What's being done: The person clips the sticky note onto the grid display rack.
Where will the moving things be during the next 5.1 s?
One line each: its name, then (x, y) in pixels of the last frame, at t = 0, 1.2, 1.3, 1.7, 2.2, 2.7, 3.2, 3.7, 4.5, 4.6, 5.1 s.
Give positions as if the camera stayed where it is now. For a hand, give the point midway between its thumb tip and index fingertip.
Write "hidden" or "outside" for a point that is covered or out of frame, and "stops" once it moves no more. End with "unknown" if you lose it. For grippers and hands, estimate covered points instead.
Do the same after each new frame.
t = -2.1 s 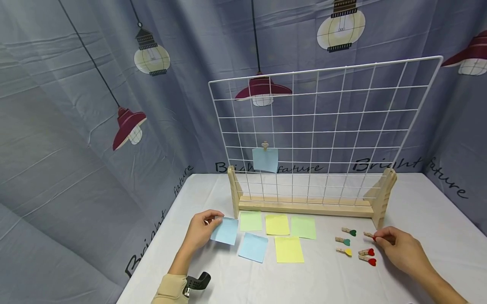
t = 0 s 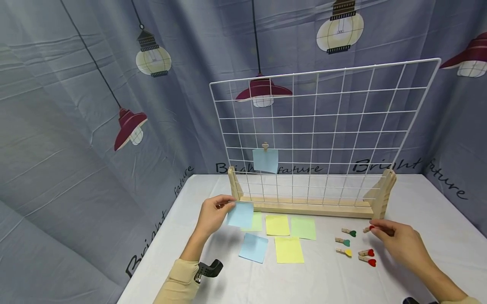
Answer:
light blue sticky note: (240, 215) (256, 206) (258, 205) (266, 201) (270, 199) (280, 196) (285, 191) (291, 186) (295, 178) (296, 178) (298, 175)
wooden clip with red heart: (369, 228) (363, 217) (363, 216) (360, 214) (355, 208) (349, 203) (342, 197) (336, 191) (328, 179) (326, 179) (321, 172)
left hand: (241, 202) (256, 192) (258, 191) (263, 189) (271, 187) (278, 183) (282, 179) (287, 174) (290, 166) (290, 166) (292, 162)
right hand: (379, 225) (373, 216) (372, 215) (368, 211) (364, 206) (358, 201) (350, 195) (345, 189) (337, 177) (336, 177) (331, 169)

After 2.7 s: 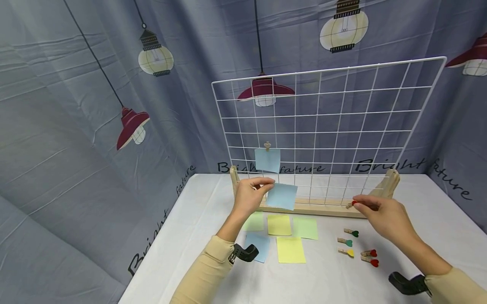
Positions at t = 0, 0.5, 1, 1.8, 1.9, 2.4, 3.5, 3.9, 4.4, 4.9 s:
light blue sticky note: (282, 196) (287, 191) (293, 186) (297, 178) (298, 177) (300, 175) (304, 167) (304, 165) (304, 163) (303, 161)
wooden clip with red heart: (352, 203) (345, 197) (339, 191) (330, 179) (328, 179) (323, 172) (314, 156) (312, 149) (311, 148) (307, 148)
left hand: (280, 183) (284, 178) (290, 173) (292, 166) (293, 166) (294, 162) (297, 155) (297, 153) stops
right hand: (360, 201) (353, 195) (348, 189) (340, 177) (338, 177) (334, 169) (325, 154) (322, 148) (320, 146) (315, 146)

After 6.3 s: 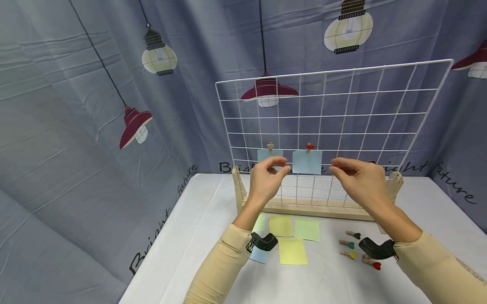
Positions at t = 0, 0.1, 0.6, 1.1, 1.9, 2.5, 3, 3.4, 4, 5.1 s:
left hand: (295, 164) (295, 166) (288, 174) (282, 179) (270, 190) (258, 210) (254, 216) (255, 223) (258, 235) (258, 241)
right hand: (337, 166) (341, 169) (353, 181) (358, 187) (366, 195) (378, 206) (384, 215) (386, 220) (387, 222) (385, 235)

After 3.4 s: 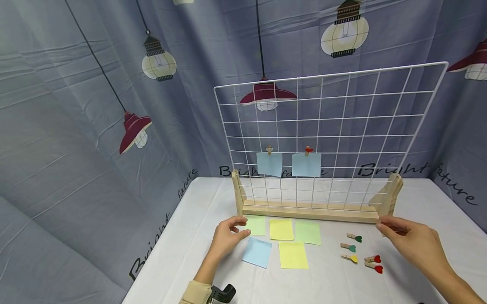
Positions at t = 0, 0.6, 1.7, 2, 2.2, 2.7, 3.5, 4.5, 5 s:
light blue sticky note: (257, 253) (257, 253) (257, 253) (257, 251) (257, 250) (258, 245) (260, 240) (262, 236) (265, 233)
left hand: (255, 226) (258, 238) (259, 245) (258, 242) (257, 241) (258, 236) (258, 232) (260, 228) (262, 224)
right hand: (387, 222) (388, 224) (386, 237) (387, 241) (387, 242) (386, 248) (385, 256) stops

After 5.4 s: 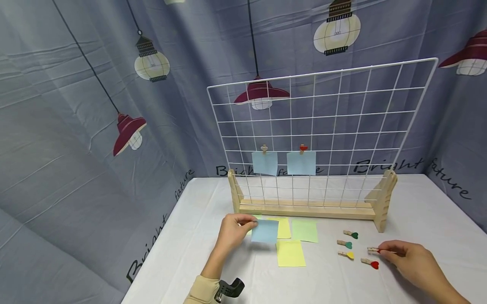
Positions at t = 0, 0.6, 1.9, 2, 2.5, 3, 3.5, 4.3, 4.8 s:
light blue sticky note: (265, 231) (274, 226) (301, 220) (303, 218) (311, 211) (318, 205) (323, 198) (329, 187) (333, 182)
wooden clip with red heart: (375, 250) (376, 241) (371, 230) (369, 229) (366, 227) (366, 223) (364, 220) (362, 213) (359, 204)
left hand: (263, 222) (273, 217) (300, 209) (301, 208) (309, 201) (315, 194) (320, 187) (326, 178) (330, 173)
right hand: (385, 252) (384, 239) (378, 227) (377, 226) (375, 224) (375, 221) (374, 217) (372, 211) (370, 202)

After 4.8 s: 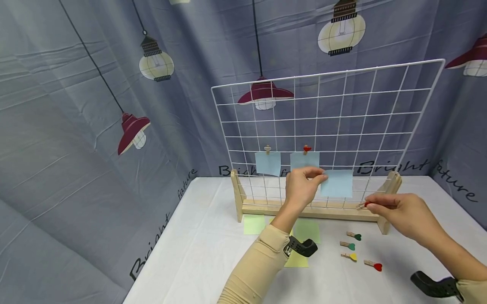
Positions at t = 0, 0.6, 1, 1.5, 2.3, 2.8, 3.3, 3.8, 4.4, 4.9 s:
light blue sticky note: (336, 183) (339, 176) (342, 172) (342, 170) (345, 166) stops
wooden clip with red heart: (363, 205) (363, 188) (363, 174) (359, 159) (355, 150) (351, 150) stops
left hand: (333, 174) (336, 166) (338, 163) (338, 158) (339, 156) (339, 154) (338, 155) (334, 159) (328, 168) (325, 173)
right hand: (373, 204) (374, 187) (375, 172) (372, 156) (366, 147) (359, 148) (360, 145) (369, 153) (369, 171) (367, 180)

